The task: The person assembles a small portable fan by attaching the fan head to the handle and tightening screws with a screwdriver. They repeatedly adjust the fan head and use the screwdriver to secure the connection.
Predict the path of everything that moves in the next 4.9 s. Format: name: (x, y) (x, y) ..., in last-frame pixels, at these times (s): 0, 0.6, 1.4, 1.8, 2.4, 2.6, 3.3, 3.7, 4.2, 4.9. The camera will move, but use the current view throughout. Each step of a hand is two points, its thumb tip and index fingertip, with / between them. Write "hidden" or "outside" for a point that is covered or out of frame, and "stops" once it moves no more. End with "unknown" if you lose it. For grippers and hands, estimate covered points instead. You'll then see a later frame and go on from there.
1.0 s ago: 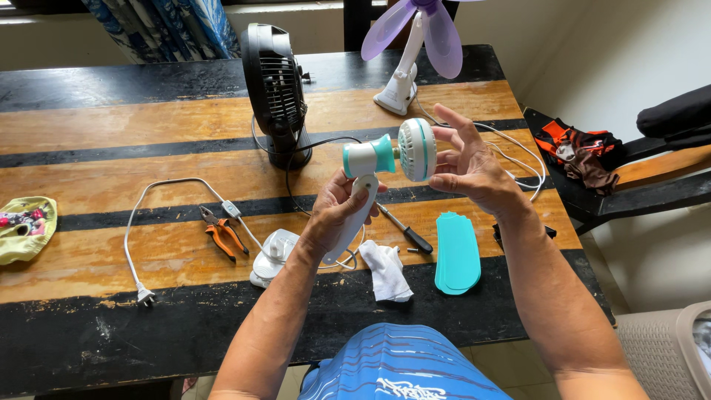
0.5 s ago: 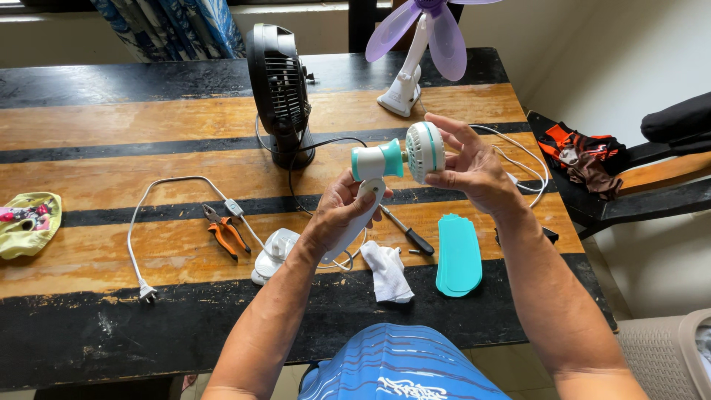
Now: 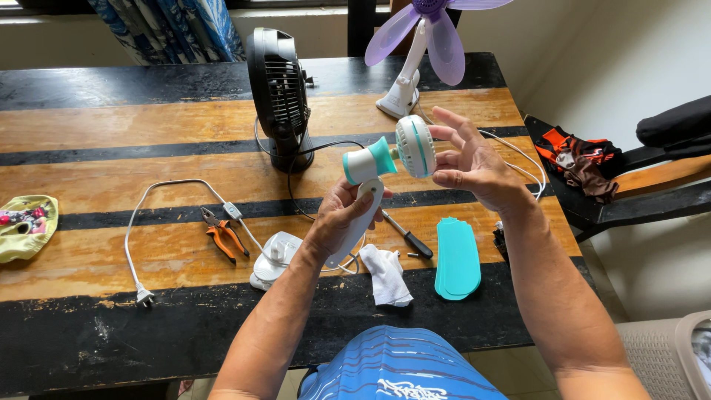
white and teal portable fan: (375, 169) (387, 164) (391, 165) (391, 164) (388, 155) (384, 149) (385, 148) (388, 149) (388, 156) (331, 198)
black-handled screwdriver: (407, 236) (407, 236) (407, 236) (407, 236) (407, 236) (407, 236) (407, 236) (407, 236) (407, 236) (405, 221)
left hand: (372, 197)/(378, 178) (372, 189)/(375, 177) (372, 186)/(374, 176) (371, 186)/(375, 174) (366, 174)/(372, 160) (362, 169)/(367, 155) (361, 167)/(367, 151) (366, 169)/(369, 153) (371, 182)/(373, 169) (329, 209)/(330, 201)
right hand: (438, 178)/(436, 109) (438, 172)/(434, 114) (450, 161)/(444, 122) (453, 159)/(444, 117) (453, 161)/(453, 119) (452, 167)/(456, 117) (428, 187)/(457, 123) (416, 189)/(440, 125) (431, 184)/(437, 117) (414, 229)/(413, 222)

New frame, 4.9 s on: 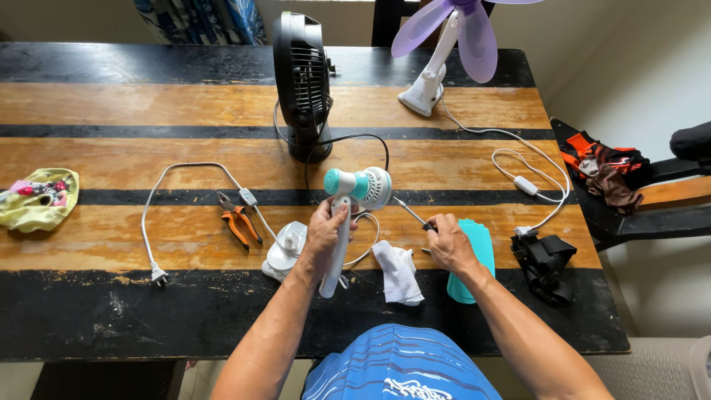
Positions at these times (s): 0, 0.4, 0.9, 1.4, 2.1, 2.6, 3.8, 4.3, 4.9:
white and teal portable fan: (349, 194) (359, 189) (371, 192) (373, 184) (374, 188) (325, 184) (353, 187) (379, 184) (381, 184)
black-handled screwdriver: (422, 222) (416, 218) (419, 216) (407, 211) (422, 222) (430, 208) (377, 211) stops
left hand: (346, 206)/(347, 197) (357, 203)/(354, 188) (370, 208)/(368, 192) (371, 200)/(366, 183) (371, 212)/(368, 193) (328, 196)/(327, 184) (380, 228)/(357, 197) (354, 235)/(329, 168) (321, 173)/(354, 192)
right hand: (431, 230)/(430, 223) (422, 226)/(423, 215) (425, 223)/(426, 213) (414, 229)/(403, 210) (421, 216)/(406, 214) (432, 214)/(433, 206) (362, 235)/(361, 217) (394, 227)/(384, 218) (384, 231)/(381, 222)

